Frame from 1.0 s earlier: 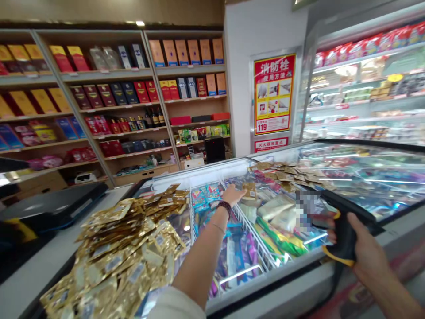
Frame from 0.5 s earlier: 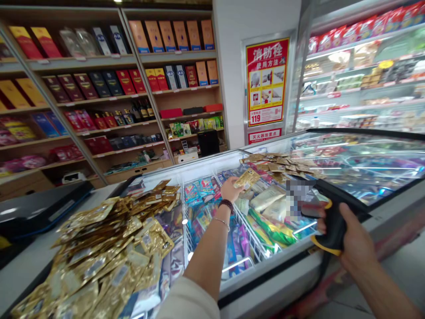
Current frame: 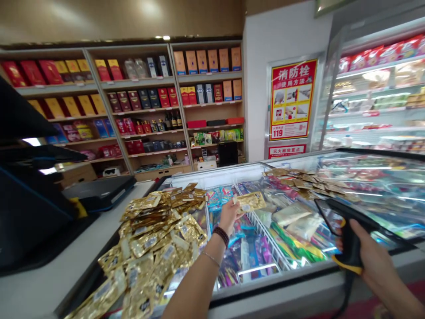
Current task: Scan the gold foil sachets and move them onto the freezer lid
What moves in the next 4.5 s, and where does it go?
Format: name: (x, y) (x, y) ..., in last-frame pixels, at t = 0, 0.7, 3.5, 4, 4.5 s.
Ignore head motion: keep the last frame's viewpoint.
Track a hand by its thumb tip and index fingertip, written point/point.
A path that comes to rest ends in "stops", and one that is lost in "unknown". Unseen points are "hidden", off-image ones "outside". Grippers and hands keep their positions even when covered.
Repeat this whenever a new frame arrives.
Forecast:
black and yellow barcode scanner: (350, 236) (249, 233) hidden hidden (371, 239)
gold foil sachet: (250, 202) (220, 195) hidden hidden hidden
left hand: (244, 199)/(243, 201) (211, 194)/(210, 201) (314, 192)/(313, 188) (268, 200)/(269, 195) unknown
right hand: (335, 218)/(335, 225) (237, 228)/(243, 243) unknown

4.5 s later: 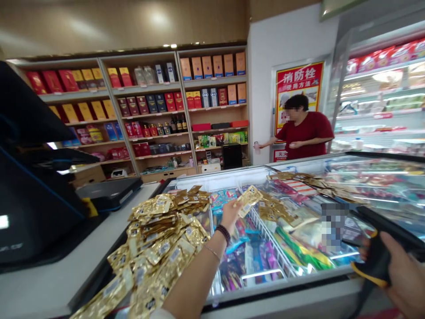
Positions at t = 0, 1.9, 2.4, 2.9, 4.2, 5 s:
black and yellow barcode scanner: (381, 247) (261, 242) (297, 245) (335, 248) (345, 247) (267, 231)
gold foil sachet: hidden (227, 200) (181, 200) hidden hidden hidden
gold foil sachet: hidden hidden hidden hidden (248, 199) (230, 201)
right hand: (366, 225)/(369, 236) (251, 239)/(262, 261) unknown

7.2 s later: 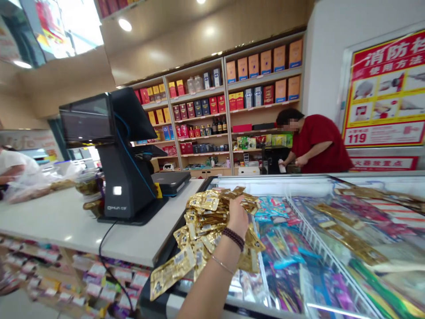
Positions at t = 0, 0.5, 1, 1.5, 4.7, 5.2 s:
gold foil sachet: (352, 241) (352, 241) (350, 229) (312, 215) hidden hidden
gold foil sachet: hidden (340, 212) (340, 212) (340, 212) (340, 212) (321, 215)
left hand: (247, 196)/(241, 191) (339, 217)/(325, 209) (334, 217)/(332, 215) (298, 214)/(295, 212) (323, 206)/(325, 197) unknown

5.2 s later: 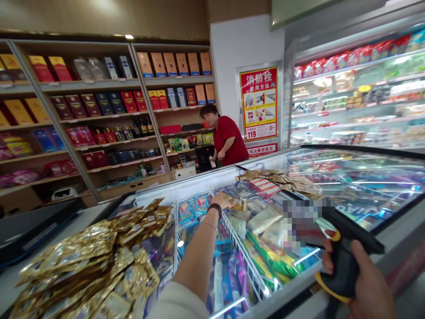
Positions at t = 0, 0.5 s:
black and yellow barcode scanner: (347, 253) (298, 254)
gold foil sachet: (218, 211) (203, 220)
right hand: (342, 236)/(331, 237) (287, 234)/(286, 238)

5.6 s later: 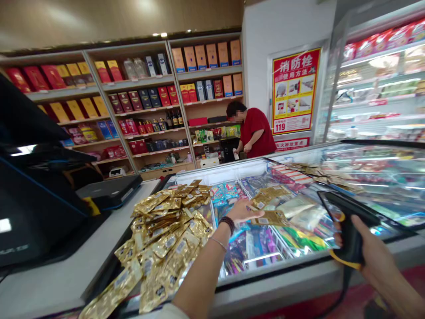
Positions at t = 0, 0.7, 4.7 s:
black and yellow barcode scanner: (351, 230) (309, 228) (331, 228)
gold foil sachet: (262, 199) (262, 199) (245, 201)
right hand: (339, 214)/(338, 219) (295, 214)/(297, 223) (322, 210)/(321, 222)

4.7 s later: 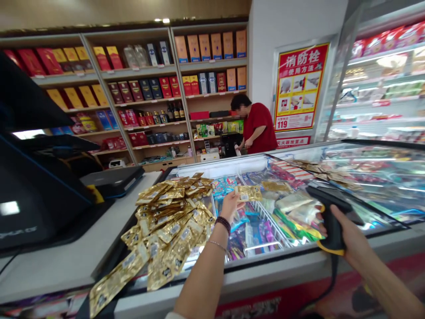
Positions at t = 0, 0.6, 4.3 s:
black and yellow barcode scanner: (331, 219) (278, 220) (344, 219)
gold foil sachet: (248, 192) (241, 184) hidden
left hand: (241, 193)/(243, 193) (235, 186)/(236, 187) (261, 193)/(262, 195)
right hand: (324, 202)/(321, 214) (268, 212)/(273, 226) (343, 206)/(330, 208)

